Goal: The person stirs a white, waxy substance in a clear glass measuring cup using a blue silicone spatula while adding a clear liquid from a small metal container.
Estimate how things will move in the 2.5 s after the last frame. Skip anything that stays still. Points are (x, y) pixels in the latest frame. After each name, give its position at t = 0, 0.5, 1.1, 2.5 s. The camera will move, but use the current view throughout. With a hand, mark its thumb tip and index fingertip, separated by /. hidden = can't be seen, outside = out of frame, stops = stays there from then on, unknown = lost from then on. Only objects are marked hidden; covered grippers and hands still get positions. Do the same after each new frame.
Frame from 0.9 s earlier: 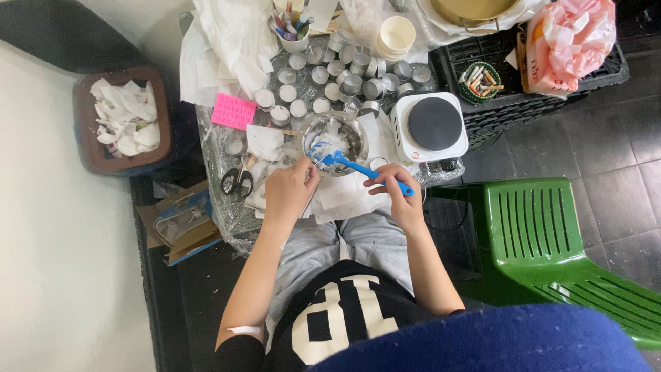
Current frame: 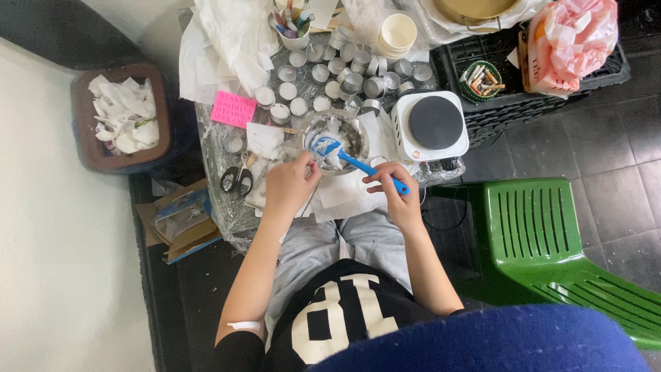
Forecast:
blue silicone spatula: (364, 167) (362, 162) (376, 161) (380, 163)
thin small scraping stick: (322, 156) (325, 152) (324, 152) (307, 153)
right hand: (384, 173)/(375, 177) (379, 169)/(371, 170) (408, 167)/(399, 169) (411, 169)/(404, 175)

